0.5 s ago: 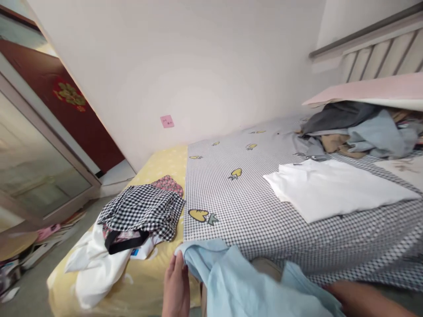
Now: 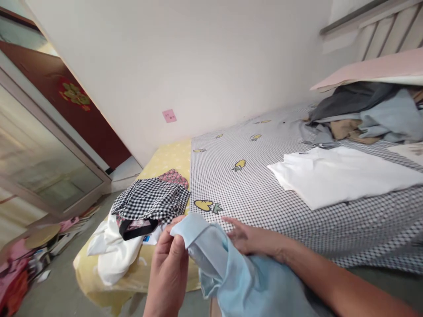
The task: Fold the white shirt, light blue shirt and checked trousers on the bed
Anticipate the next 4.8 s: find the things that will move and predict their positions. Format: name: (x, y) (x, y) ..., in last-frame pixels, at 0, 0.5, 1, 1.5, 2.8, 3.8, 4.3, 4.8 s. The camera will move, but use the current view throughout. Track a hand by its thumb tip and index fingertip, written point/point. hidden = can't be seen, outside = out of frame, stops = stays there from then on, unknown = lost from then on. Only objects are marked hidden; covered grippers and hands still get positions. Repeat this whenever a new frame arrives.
light blue shirt: (241, 277) (256, 256) (249, 261) (246, 262) (248, 251) (232, 216) (177, 128) (210, 176)
left hand: (181, 230)/(183, 222) (190, 236)/(186, 233) (220, 255)/(213, 253) (178, 267)/(175, 270) (175, 259)/(172, 256) (122, 194)/(128, 192) unknown
right hand: (233, 248)/(224, 226) (256, 208)/(253, 193) (268, 248)/(261, 220) (326, 219)/(329, 222) (302, 208)/(302, 202) (286, 124)/(298, 123) unknown

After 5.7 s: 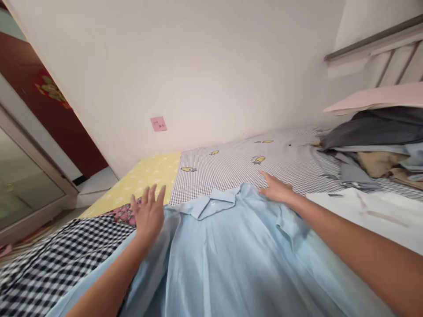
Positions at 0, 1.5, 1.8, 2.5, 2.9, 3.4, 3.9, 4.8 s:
light blue shirt: (221, 260) (248, 273) (237, 275) (243, 278) (230, 291) (228, 298) (223, 281) outside
right hand: (258, 189)/(257, 172) (379, 278)/(360, 249) (355, 240)/(367, 250) outside (273, 276)/(260, 249) (254, 298)/(245, 269) (255, 294)/(245, 267) (261, 299)/(251, 267)

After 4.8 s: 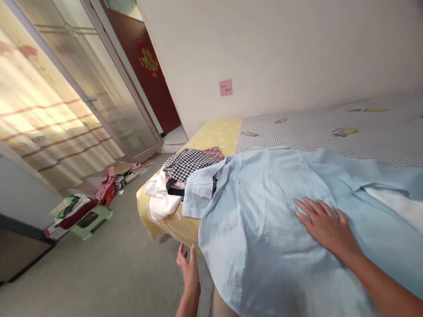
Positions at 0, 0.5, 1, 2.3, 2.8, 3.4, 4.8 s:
light blue shirt: (284, 225) (277, 211) (279, 205) (283, 223) (291, 203) (314, 228) (304, 228)
left hand: (190, 245)/(184, 243) (191, 205)/(181, 204) unknown
right hand: (299, 214)/(296, 201) (296, 214)/(294, 201) (295, 210)/(292, 199) (302, 194)/(305, 198) (318, 141)/(318, 140) (311, 251)/(309, 248) (264, 256)/(262, 249)

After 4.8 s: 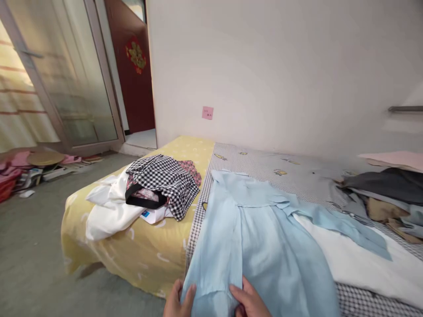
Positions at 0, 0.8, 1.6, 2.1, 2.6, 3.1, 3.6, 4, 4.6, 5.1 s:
light blue shirt: (261, 247) (253, 222) (250, 214) (249, 210) (248, 202) (250, 202) (252, 205) (253, 205) (249, 209) (247, 208)
left hand: (196, 279)/(191, 292) (228, 231)/(235, 219) (217, 201)/(209, 193) (218, 201)/(211, 194) (218, 205)/(211, 197) (217, 202)/(210, 194) (219, 203)/(214, 196) (214, 203)/(213, 195) stops
right hand: (227, 280)/(223, 273) (250, 225)/(246, 214) (249, 229)/(246, 217) (237, 181)/(233, 180) unknown

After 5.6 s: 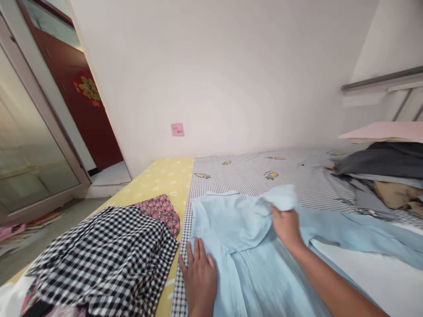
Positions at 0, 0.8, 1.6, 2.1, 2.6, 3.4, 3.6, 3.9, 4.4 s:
light blue shirt: (251, 255) (258, 251) (248, 247) (250, 251) (251, 256) (248, 291) (260, 316) outside outside
right hand: (270, 207)/(269, 206) (242, 246)/(236, 238) (388, 229)/(378, 230) (252, 172)/(252, 174) (192, 211)/(185, 210) outside outside outside outside

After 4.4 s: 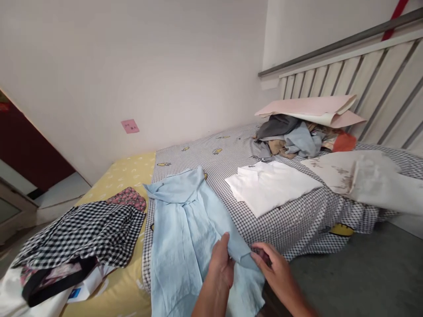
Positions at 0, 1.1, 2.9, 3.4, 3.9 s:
light blue shirt: (195, 238) hidden (182, 211) (180, 214) (185, 217)

